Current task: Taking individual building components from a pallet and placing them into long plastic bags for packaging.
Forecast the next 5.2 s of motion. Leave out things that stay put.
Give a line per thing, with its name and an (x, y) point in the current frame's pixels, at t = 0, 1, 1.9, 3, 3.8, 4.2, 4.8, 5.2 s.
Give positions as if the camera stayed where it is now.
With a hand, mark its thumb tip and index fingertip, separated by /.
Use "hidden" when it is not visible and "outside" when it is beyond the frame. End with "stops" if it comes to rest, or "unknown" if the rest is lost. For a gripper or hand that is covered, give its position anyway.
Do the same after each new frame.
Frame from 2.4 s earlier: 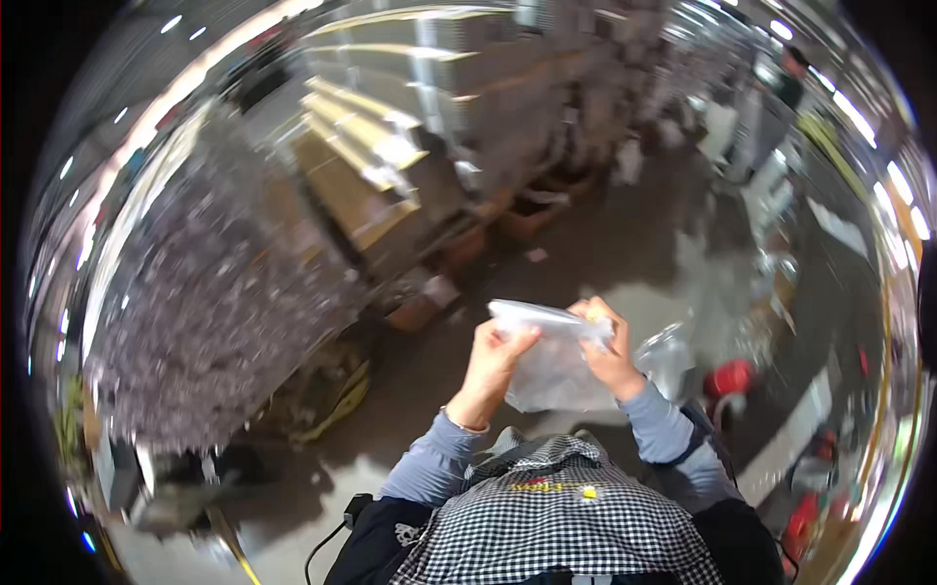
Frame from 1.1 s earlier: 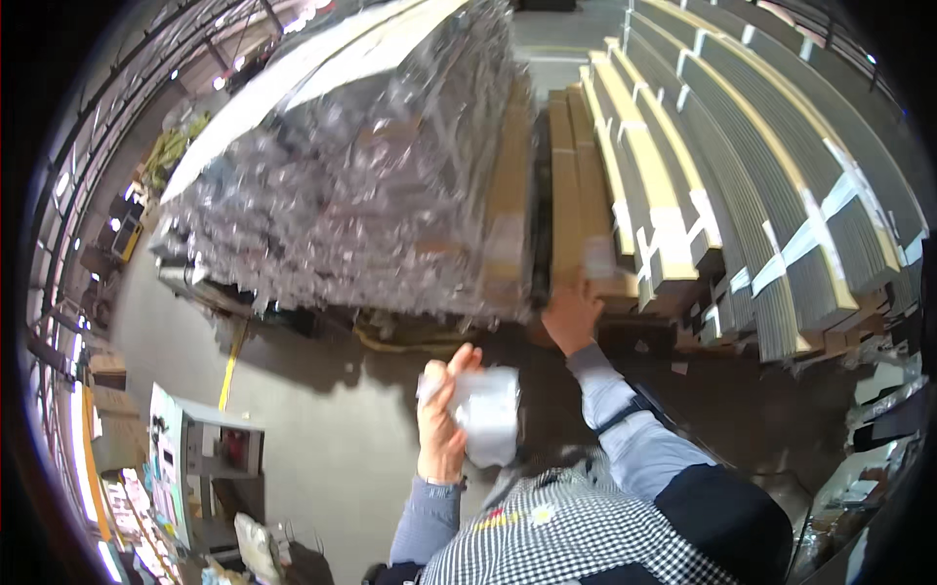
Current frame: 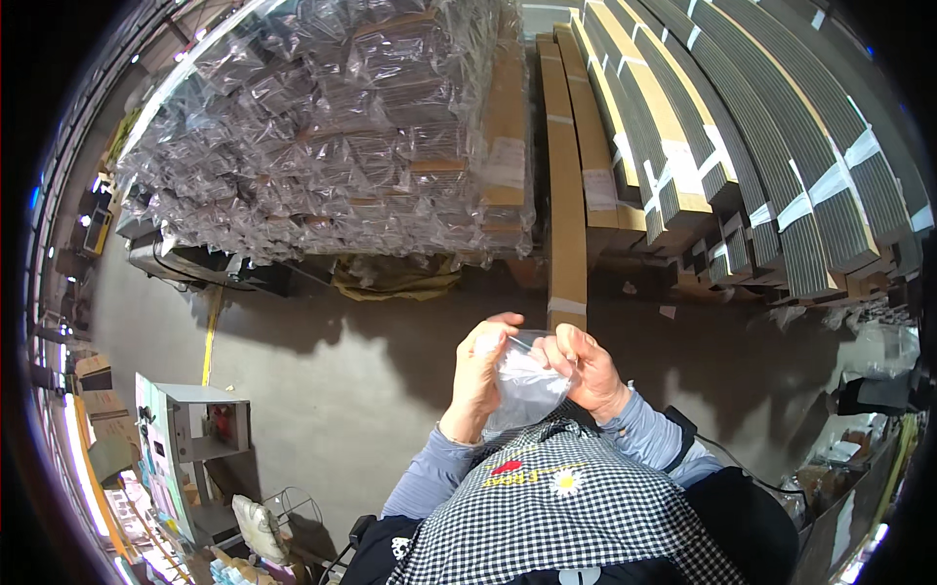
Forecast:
bunch of long clear plastic bags: (524, 383) (529, 326) (521, 331) (473, 433) (512, 331) (531, 292) (503, 316) (457, 336)
long tan bundle of strips: (565, 175) (569, 167) (577, 178) (624, 227) (531, 206) (520, 161) (504, 96) (507, 94)
long tan bundle of strips: hidden hidden (549, 39) (549, 39) (549, 39) (549, 39) (549, 39) (558, 110)
left hand: (508, 337)/(515, 341) (537, 293)/(539, 280) (542, 308)/(544, 288) (305, 307)/(344, 154) (504, 285)/(508, 275) (521, 258)/(517, 248) (500, 285)/(505, 273) (432, 296)/(428, 283)
right hand: (577, 335)/(576, 360) (594, 292)/(594, 290) (581, 289)/(581, 283) (522, 359)/(548, 312) (538, 48)/(536, 53) (524, 52)/(522, 53) (523, 54)/(518, 59) (541, 200)/(554, 181)

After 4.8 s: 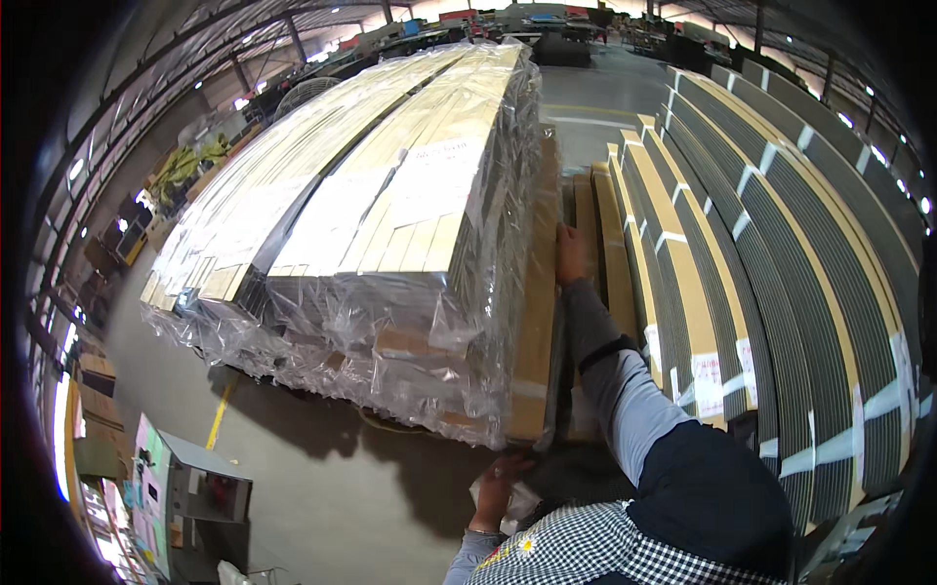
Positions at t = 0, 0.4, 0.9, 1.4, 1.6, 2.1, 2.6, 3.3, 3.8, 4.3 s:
bunch of long clear plastic bags: (515, 500) (470, 525) (470, 547) (514, 575) (521, 584) (536, 559) (534, 525) (540, 515) (532, 529) (517, 553)
long tan bundle of strips: (586, 234) (592, 303) (583, 400) (590, 503) (590, 503) (590, 503) (633, 407) (629, 362) (624, 376) outside
left hand: (516, 472)/(522, 461) (451, 490)/(448, 476) (433, 503)/(427, 480) (504, 554)/(494, 549) (517, 550)/(518, 552) (531, 545)/(535, 539) (545, 491)/(549, 487) (547, 482)/(552, 472) (546, 499)/(542, 482) (532, 515)/(536, 485)
right hand: (561, 225)/(556, 227) (565, 385)/(580, 364) (549, 484)/(558, 465) (554, 550)/(554, 543) (560, 564)/(555, 569) (580, 545)/(576, 542) (594, 487)/(594, 484) (581, 470)/(579, 473) (586, 489)/(581, 483) (583, 496)/(582, 488)

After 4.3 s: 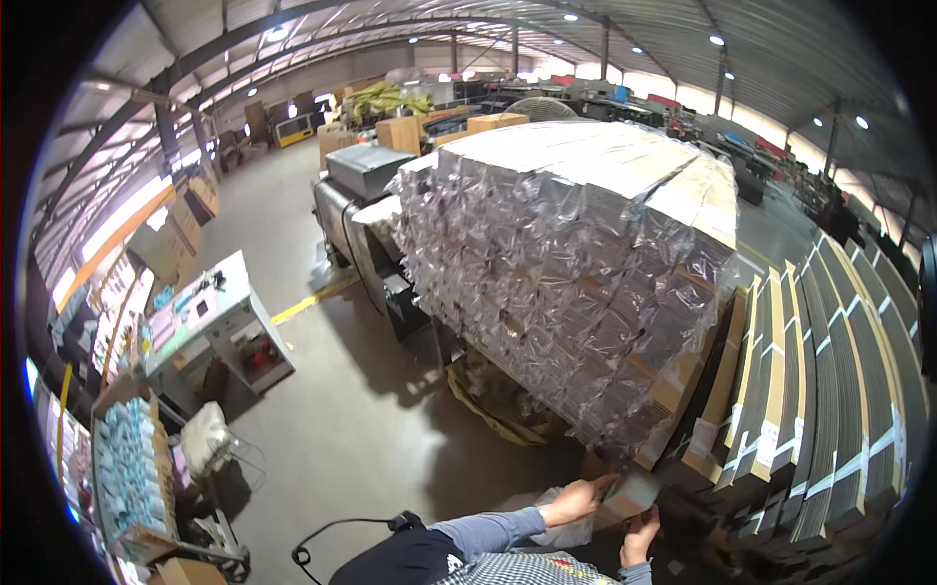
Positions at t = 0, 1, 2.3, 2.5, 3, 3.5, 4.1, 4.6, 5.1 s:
bunch of long clear plastic bags: (568, 524) (606, 506) (716, 396) (717, 394) (720, 396) (715, 399) (672, 471) (602, 493) (580, 480)
long tan bundle of strips: (632, 493) (786, 383) (727, 277) (743, 261) (735, 267) (722, 289) (691, 316) (696, 318) (697, 322)
long tan bundle of strips: hidden hidden hidden hidden hidden (736, 292) (736, 292) (736, 292) (696, 375)
left hand: (603, 493)/(622, 469) (649, 457)/(654, 447) (701, 367)/(696, 339) (702, 366)/(697, 338) (701, 365)/(696, 340) (702, 370)/(698, 342) (671, 457)/(682, 442) (597, 463)/(604, 452) (576, 440)/(575, 426)
right hand: (639, 504)/(641, 498) (754, 414)/(783, 399) (704, 266)/(705, 261) (710, 242)/(712, 229) (713, 196)/(718, 184) (722, 260)/(721, 256) (714, 283)/(715, 286) (713, 303)/(713, 300) (632, 449)/(653, 434)

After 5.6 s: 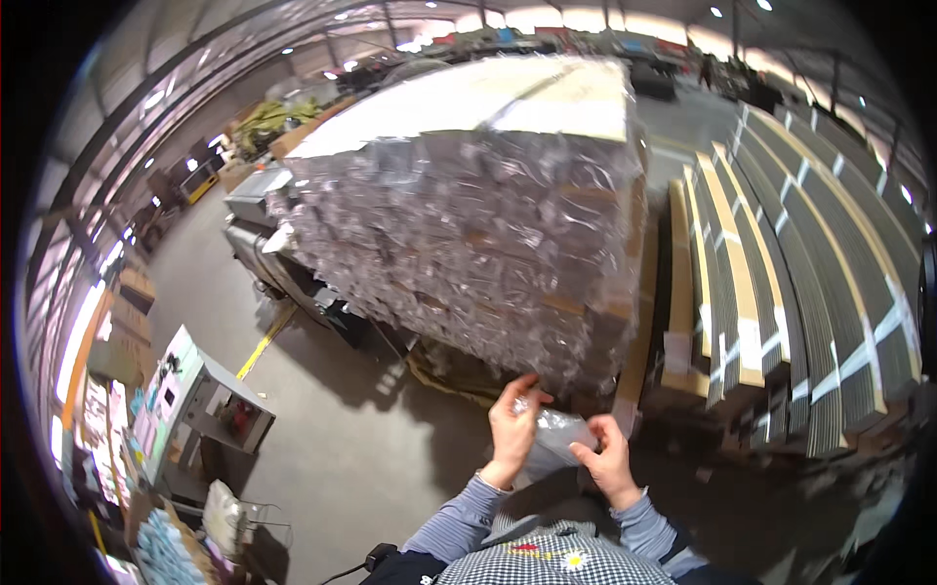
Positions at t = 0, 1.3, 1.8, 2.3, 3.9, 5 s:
bunch of long clear plastic bags: (553, 442) (568, 493) (572, 465) (570, 486) (584, 500) (512, 445)
long tan bundle of strips: (640, 336) (640, 336) (644, 315) (636, 339) (611, 432) (638, 287)
left hand: (540, 392)/(536, 376) (577, 470)/(577, 471) (591, 434)/(593, 430) (588, 436)/(591, 432) (594, 443)/(581, 451) (447, 410)/(449, 394)
right hand: (580, 441)/(591, 426) (613, 477)/(612, 469) (626, 436)/(626, 436) (624, 437)/(621, 437) (585, 486)/(621, 447) (621, 374)/(636, 357)

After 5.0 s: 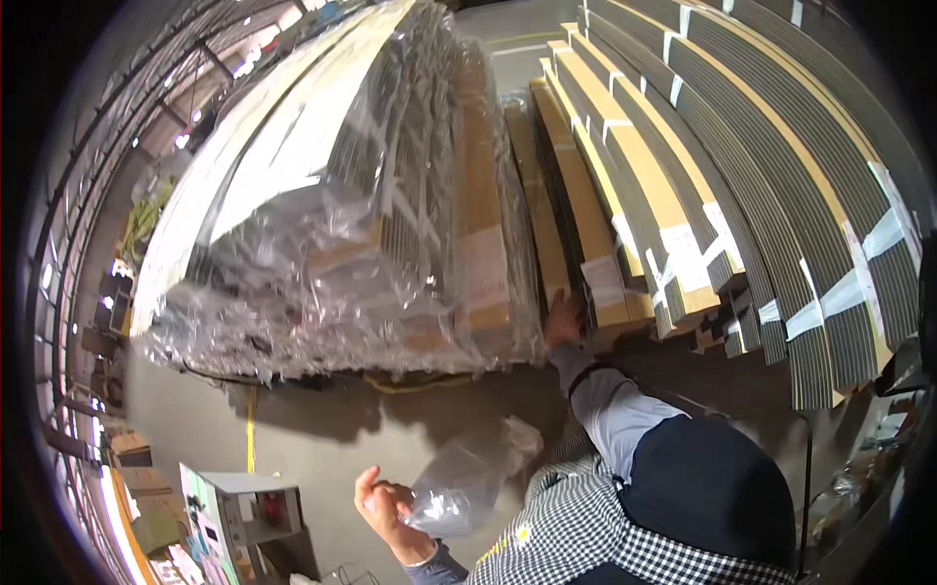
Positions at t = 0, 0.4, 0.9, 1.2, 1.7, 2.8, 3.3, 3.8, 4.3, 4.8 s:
bunch of long clear plastic bags: (457, 486) (482, 459) (514, 448) (544, 477) (583, 515) (590, 429) (592, 417) (588, 419) (578, 430) (562, 456)
long tan bundle of strips: (580, 205) (582, 197) (590, 230) (596, 258) (596, 258) (596, 258) (594, 255) (584, 200) (598, 291) (584, 410)
left hand: (379, 485)/(373, 470) (441, 435)/(417, 409) (476, 428)/(458, 396) (519, 454)/(513, 428) (575, 475)/(577, 477) (592, 397)/(596, 392) (591, 370)/(591, 370) (588, 383)/(582, 380) (571, 385)/(566, 366) (560, 436)/(567, 417)
right hand: (559, 312)/(566, 288) (571, 301)/(581, 273) (603, 359)/(611, 334) (562, 473)/(570, 468) (638, 486)/(630, 495) (640, 373)/(639, 370) (641, 358)/(637, 361) (628, 370)/(626, 370) (614, 367)/(609, 362) (609, 388)/(610, 384)

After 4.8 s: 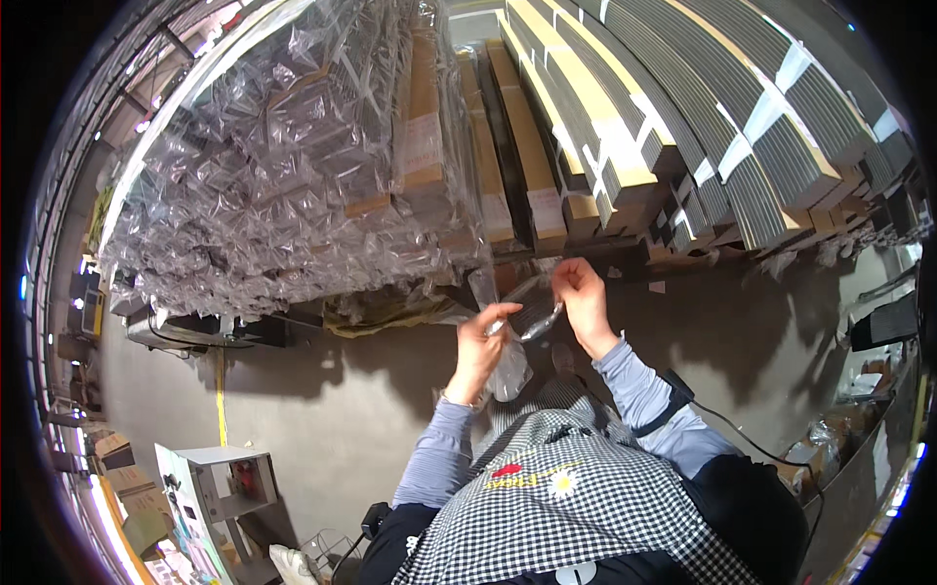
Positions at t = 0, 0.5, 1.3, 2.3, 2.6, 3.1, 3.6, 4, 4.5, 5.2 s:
bunch of long clear plastic bags: (512, 351) (456, 465) (462, 339) (465, 346) (473, 389) (521, 396) (542, 378) (537, 367) (532, 324) (539, 345)
long tan bundle of strips: (530, 295) (495, 373) (485, 137) (482, 155) stops
long tan bundle of strips: (526, 139) (526, 139) (526, 139) (520, 136) (534, 176) (539, 180) (539, 180) (539, 180) (538, 157) (535, 167)
left hand: (509, 329)/(514, 307) (375, 426)/(398, 397) (520, 332)/(526, 314) (446, 313)/(465, 302) (427, 350)/(465, 331) (518, 359)/(512, 347) (526, 337)/(531, 347) (538, 346)/(541, 341) (541, 290)/(542, 284) (537, 295)/(540, 296)
right hand: (555, 277)/(556, 274) (528, 386)/(532, 337) (479, 118)/(505, 112) (534, 227)/(534, 199) (531, 285)/(537, 247) (559, 342)/(556, 336) (605, 313)/(605, 343) (589, 337)/(586, 334) (589, 279)/(588, 279) (563, 284)/(564, 287)

